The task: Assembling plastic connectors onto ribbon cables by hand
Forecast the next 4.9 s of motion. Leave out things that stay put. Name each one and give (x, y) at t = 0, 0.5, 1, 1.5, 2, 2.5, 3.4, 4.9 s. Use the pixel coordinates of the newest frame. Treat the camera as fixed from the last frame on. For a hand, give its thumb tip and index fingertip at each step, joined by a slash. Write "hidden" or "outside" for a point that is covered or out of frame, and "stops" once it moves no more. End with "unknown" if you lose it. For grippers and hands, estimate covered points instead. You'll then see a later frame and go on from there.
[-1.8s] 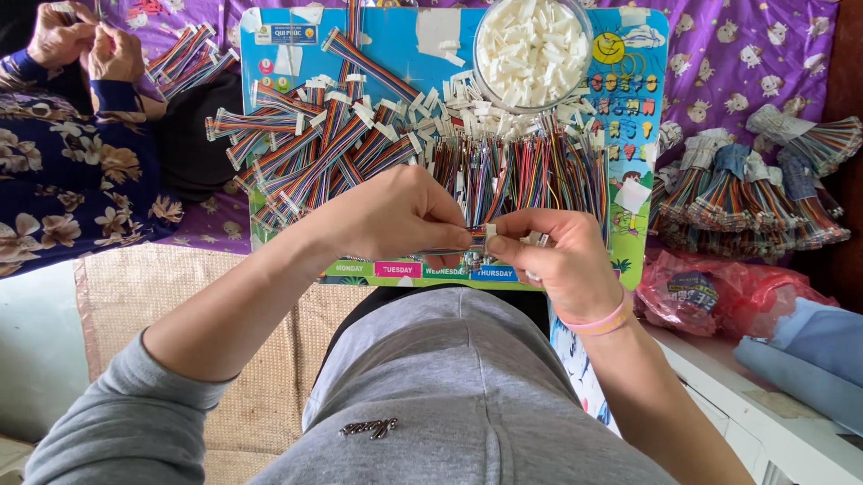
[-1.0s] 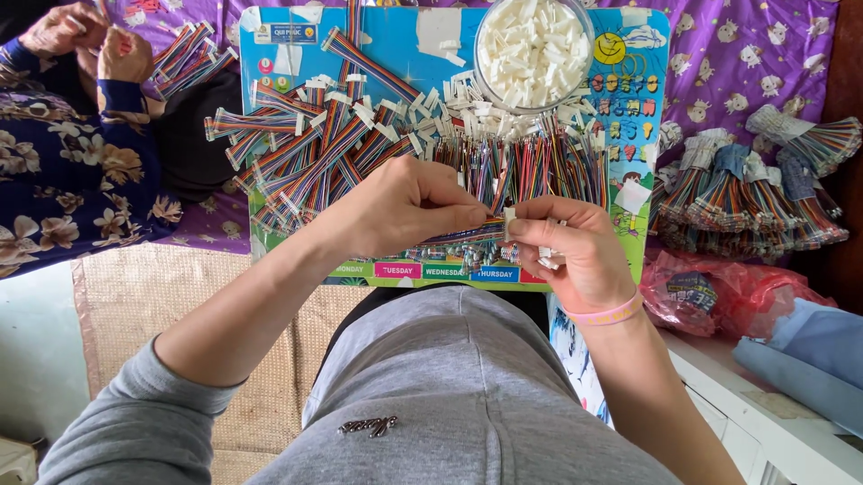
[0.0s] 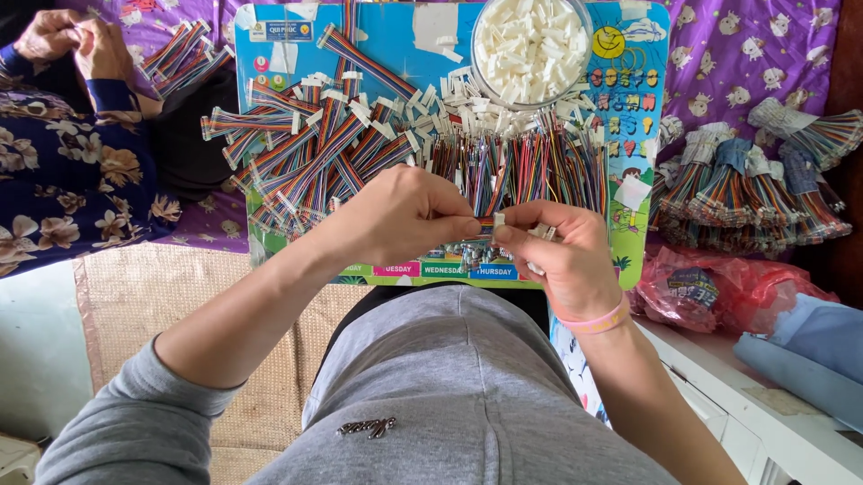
rainbow ribbon cable: (445, 236) (445, 222) (446, 214) (372, 178) (369, 170) (366, 161) stops
rainbow ribbon cable: hidden hidden hidden hidden (598, 213) (532, 165) (489, 182) (470, 245)
white plastic connector: (499, 224) (496, 220) (499, 213) (460, 178) (419, 141) (378, 103) stops
handful of white plastic connectors: (542, 242) (534, 245) (534, 244) (565, 250) (569, 257) (574, 264) (548, 264) (554, 241)
left hand: (476, 222)/(475, 238) (472, 221)/(457, 238) (473, 219)/(460, 226) (413, 169)/(416, 176) (434, 168)/(431, 122) (528, 218)/(530, 226) (495, 129)/(508, 145) (523, 216)/(508, 236)
right hand: (498, 234)/(498, 227) (494, 229)/(495, 222) (497, 222)/(499, 214) (553, 207)/(546, 211) (589, 258)/(605, 261) (537, 232)/(524, 244) (503, 264)/(515, 280) (520, 173)/(498, 180)

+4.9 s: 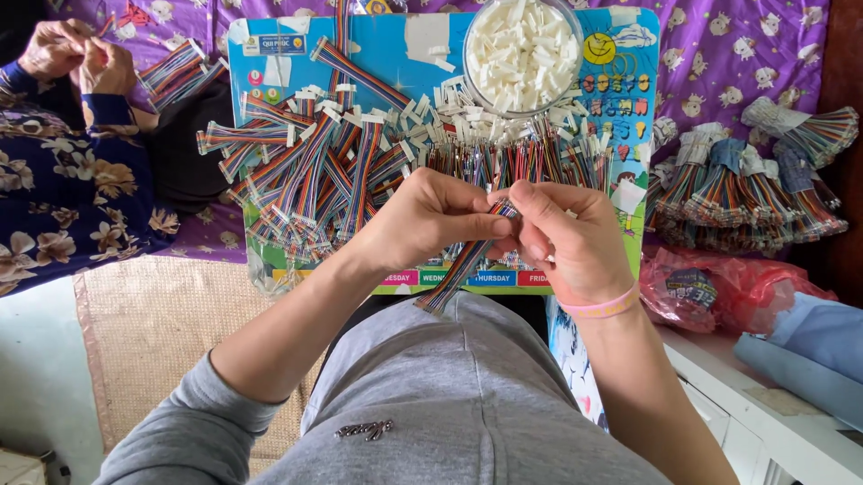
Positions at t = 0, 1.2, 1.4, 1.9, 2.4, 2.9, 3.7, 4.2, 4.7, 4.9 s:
rainbow ribbon cable: (467, 259) (469, 236) (452, 256) (458, 257) (449, 245) (439, 239) (427, 261) stops
white plastic connector: hidden (516, 215) (496, 218) (507, 231) (520, 244) (509, 238) (503, 249) stops
handful of white plastic connectors: (550, 253) (533, 237) (527, 243) (533, 263) (551, 270) (542, 269) (552, 262) (550, 261) stops
left hand: (519, 230)/(504, 250) (482, 218)/(488, 230) (492, 247)/(496, 255) (494, 256)/(498, 259) (483, 241)/(489, 243) (474, 233)/(478, 242) (478, 266)/(481, 268) stops
right hand: (514, 187)/(493, 193) (526, 211)/(504, 194) (506, 222)/(488, 207) (502, 251)/(488, 229) (524, 249)/(503, 223) (514, 245)/(490, 209) (510, 253)/(504, 234) (508, 251)/(498, 232) stops

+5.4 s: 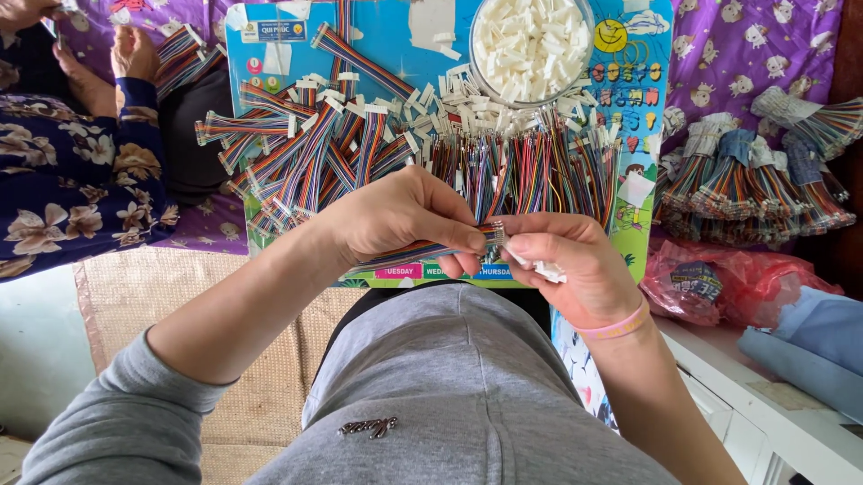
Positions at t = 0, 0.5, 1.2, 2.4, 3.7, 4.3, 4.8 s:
rainbow ribbon cable: (429, 249) (431, 256) (437, 259) (519, 279) (505, 289) (483, 311) (466, 288)
white plastic connector: (516, 255) (524, 251) (515, 261) (597, 258) hidden (555, 271) (545, 264)
handful of white plastic connectors: (547, 271) (548, 270) (537, 285) (613, 278) (597, 257) (608, 271) (602, 270)
left hand: (483, 253)/(487, 249) (487, 252)/(492, 252) (480, 256)/(485, 258) (575, 253)/(572, 256) (568, 266)/(570, 271) (542, 306)/(546, 300) (528, 291)/(534, 286)
right hand: (514, 249)/(501, 229) (522, 231)/(507, 226) (511, 239)/(491, 239) (580, 228)/(561, 216) (554, 242)/(536, 229) (564, 264)/(543, 248) (550, 261)/(541, 245)

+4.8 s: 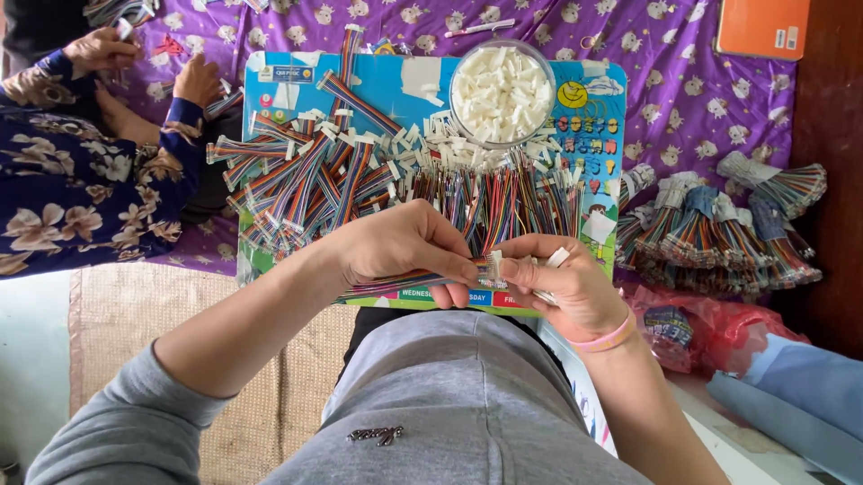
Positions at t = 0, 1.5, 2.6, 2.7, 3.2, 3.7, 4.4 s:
rainbow ribbon cable: (421, 279) (437, 259) (436, 248) (434, 250) (331, 186) (323, 198) (323, 198)
rainbow ribbon cable: hidden hidden hidden hidden (570, 235) (567, 241) (496, 178)
white plastic connector: (496, 265) (493, 242) (477, 240) (474, 241) (349, 156) stops
handful of white plastic connectors: (550, 276) (544, 250) (515, 253) (513, 252) hidden hidden hidden
left hand: (476, 283)/(483, 282) (468, 253)/(477, 273) (464, 251)/(457, 272) (463, 251)/(458, 273) (349, 174)/(333, 140) (452, 209)/(458, 199) (507, 208)/(502, 229)
right hand: (504, 267)/(497, 253) (494, 249)/(495, 243) (476, 246)/(474, 247) (473, 248)/(473, 247) (574, 265)/(578, 265) (554, 272)/(564, 279) (526, 244)/(516, 240)

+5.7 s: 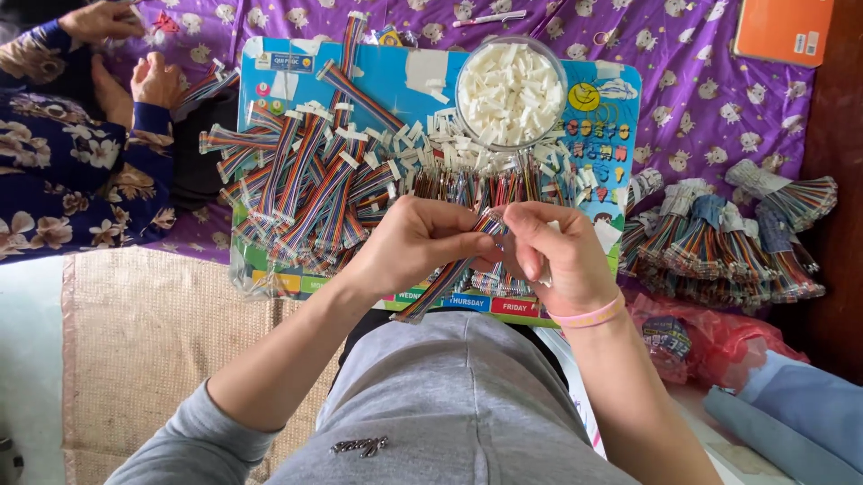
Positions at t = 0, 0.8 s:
handful of white plastic connectors: (545, 273) (534, 238)

